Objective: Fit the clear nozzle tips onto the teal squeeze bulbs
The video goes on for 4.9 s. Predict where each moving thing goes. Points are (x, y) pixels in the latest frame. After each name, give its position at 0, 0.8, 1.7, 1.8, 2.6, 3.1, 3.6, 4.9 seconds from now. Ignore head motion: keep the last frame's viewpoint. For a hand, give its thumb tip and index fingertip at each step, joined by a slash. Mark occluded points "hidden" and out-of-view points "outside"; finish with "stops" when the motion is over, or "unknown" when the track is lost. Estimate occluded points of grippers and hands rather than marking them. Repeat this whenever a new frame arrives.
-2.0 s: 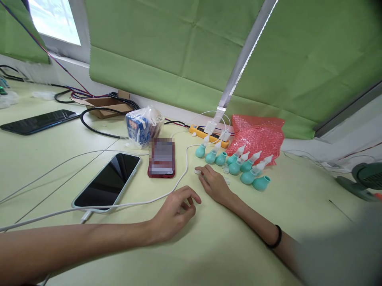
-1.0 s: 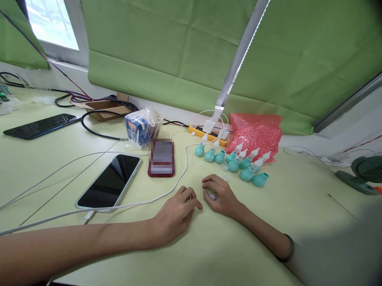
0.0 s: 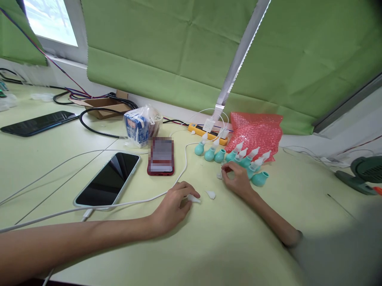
teal squeeze bulb: (233, 164) (233, 164) (233, 164) (233, 164) (233, 166) (218, 214) (211, 210) (214, 216)
translucent white nozzle tip: (193, 199) (196, 195) (191, 184) (191, 184) (191, 184) (191, 184) (191, 184) hidden
translucent white nozzle tip: (211, 195) (203, 195) (196, 179) stops
translucent white nozzle tip: (243, 153) (243, 153) hidden hidden hidden (202, 212) (199, 201) (197, 172)
clear plastic collar: hidden hidden hidden hidden hidden (208, 212) hidden (204, 195)
left hand: (188, 201)/(201, 200) (205, 240)/(218, 225) (199, 231)/(208, 213) (198, 231)/(208, 214) (199, 232)/(209, 215) (202, 205)/(200, 205) (199, 201)/(196, 206) (198, 199)/(201, 206)
right hand: (224, 170)/(222, 171) (208, 189)/(206, 191) (229, 164)/(238, 153) (231, 162)/(241, 149) (239, 161)/(244, 151) (205, 217)/(201, 205) (197, 208)/(201, 208) (205, 197)/(202, 199)

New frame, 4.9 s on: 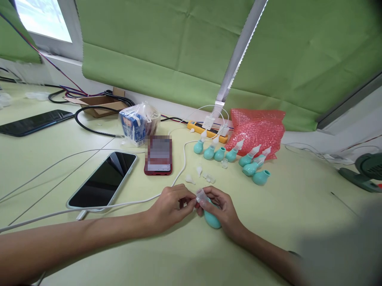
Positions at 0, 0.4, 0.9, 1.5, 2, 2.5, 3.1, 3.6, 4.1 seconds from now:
teal squeeze bulb: (212, 218) (211, 217) (213, 214) (216, 213) (215, 213) (214, 212) (214, 211) stops
left hand: (195, 200)/(198, 207) (199, 200)/(200, 203) (200, 202)/(202, 208) (202, 203)/(202, 205) (201, 203)/(201, 203) (201, 202)/(199, 205) (203, 204)/(202, 201) (200, 199)/(200, 203) (198, 194)/(202, 196)
right hand: (202, 199)/(199, 200) (203, 195)/(200, 199) (203, 204)/(201, 200) (205, 208)/(205, 200) (203, 209)/(203, 201) (202, 207)/(202, 200) (204, 205)/(202, 199) stops

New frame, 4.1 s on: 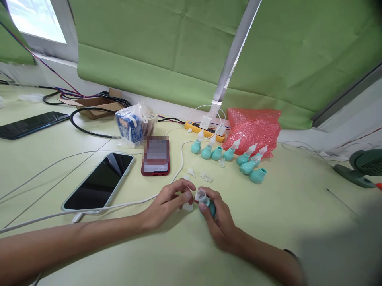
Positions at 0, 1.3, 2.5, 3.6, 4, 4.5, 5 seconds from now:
teal squeeze bulb: (211, 207) (209, 205) (209, 207) (210, 205) (213, 202) (209, 206) (205, 220)
clear plastic collar: (201, 195) (198, 194) (197, 194) (198, 192) (205, 186) (198, 192) (187, 210)
left hand: (194, 194)/(198, 195) (194, 196)/(193, 202) (189, 195)/(187, 200) (195, 196)/(196, 200) (194, 194)/(192, 198) (190, 189)/(191, 187) (198, 210)/(183, 216)
right hand: (202, 205)/(197, 193) (200, 204)/(194, 191) (200, 202)/(196, 191) (200, 200)/(196, 190) (205, 194)/(203, 185) (199, 200)/(196, 190) (193, 224)/(197, 213)

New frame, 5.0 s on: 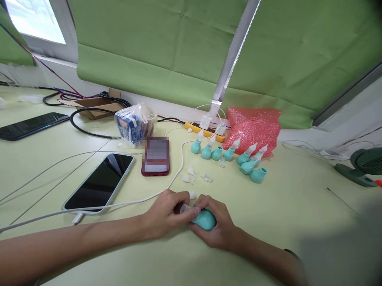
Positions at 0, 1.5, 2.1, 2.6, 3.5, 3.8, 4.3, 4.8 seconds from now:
teal squeeze bulb: (205, 220) (234, 173) stops
teal squeeze bulb: (242, 159) (242, 159) (242, 159) (269, 148) (230, 182) (227, 189) (223, 202) (217, 217)
translucent white nozzle tip: (252, 147) (252, 147) (274, 147) (295, 147) (218, 175) (207, 182) (206, 181) hidden
clear plastic collar: (187, 211) (196, 198) (201, 198) (201, 198) (201, 198) (201, 198) (201, 198) hidden
clear plastic collar: hidden hidden hidden (286, 147) hidden hidden hidden (206, 196)
left hand: (198, 210)/(183, 216) (184, 205)/(199, 195) (189, 211)/(201, 203) (190, 210)/(203, 203) (187, 205)/(195, 204) (187, 208)/(195, 206) (186, 208)/(195, 206) (198, 204)/(196, 201)
right hand: (193, 224)/(197, 213) (231, 168)/(234, 162) (246, 154)/(248, 143) (271, 149)/(273, 135) (217, 180)/(213, 175) (207, 186)/(208, 182) (206, 186)/(213, 184) (202, 204)/(208, 199)

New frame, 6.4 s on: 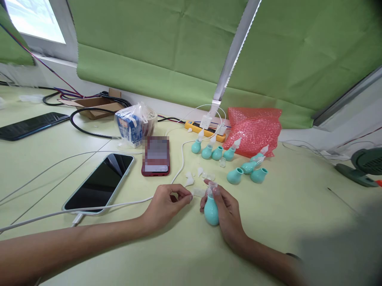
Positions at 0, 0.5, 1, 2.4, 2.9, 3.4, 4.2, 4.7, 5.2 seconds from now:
teal squeeze bulb: (211, 211) (208, 217) (204, 230) (230, 192) (232, 186) stops
teal squeeze bulb: (247, 168) (247, 168) (247, 168) (247, 168) (247, 168) (247, 168) (244, 171) (213, 214) (210, 218)
translucent white nozzle tip: (259, 156) (259, 156) (259, 156) hidden hidden hidden (275, 166) (191, 200) (193, 180)
clear plastic collar: (212, 189) (194, 211) (194, 226) (190, 188) (187, 187) hidden hidden hidden hidden
clear plastic collar: hidden hidden hidden hidden hidden hidden (258, 168) (199, 206) (200, 195)
left hand: (192, 196)/(192, 201) (204, 221)/(189, 220) (198, 216)/(184, 235) (187, 197)/(189, 191) (186, 194)/(186, 199) (186, 201)/(184, 202) (195, 213)/(188, 205) (196, 182)/(182, 212) (192, 189)/(196, 175)
right hand: (214, 188)/(204, 183) (194, 221)/(202, 227) (190, 235)/(200, 239) (240, 189)/(233, 186) (245, 167)/(243, 162) (257, 158)/(265, 168) (249, 171)/(254, 166) (198, 215)/(193, 207) (202, 199)/(197, 202)

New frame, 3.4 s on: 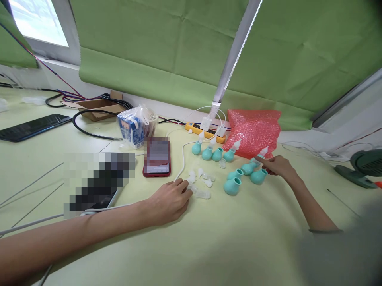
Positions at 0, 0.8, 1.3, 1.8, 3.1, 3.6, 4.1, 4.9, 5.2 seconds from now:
teal squeeze bulb: (248, 168) (244, 172) (214, 215) (211, 218) (205, 216) (208, 218) (215, 210) (207, 233) (213, 238)
translucent white nozzle tip: hidden (273, 168) (192, 201) (194, 181) stops
clear plastic collar: hidden (257, 170) (200, 207) (201, 196) (198, 192) (199, 191) (209, 189) (191, 228) (195, 212)
left hand: (187, 202)/(185, 203) (196, 213)/(189, 206) (197, 183)/(184, 212) (193, 190)/(197, 176) (194, 198)/(196, 197) (191, 198)/(192, 198) (187, 195)/(188, 201) (205, 213)/(178, 231) (200, 200)/(188, 210)
right hand: (257, 159)/(265, 169) (248, 172)/(254, 168) (199, 216)/(194, 207) (203, 200)/(198, 202) (201, 191)/(199, 201) (202, 193)/(200, 203) (209, 196)/(203, 199) (192, 245)/(179, 240) (203, 253)/(199, 244)

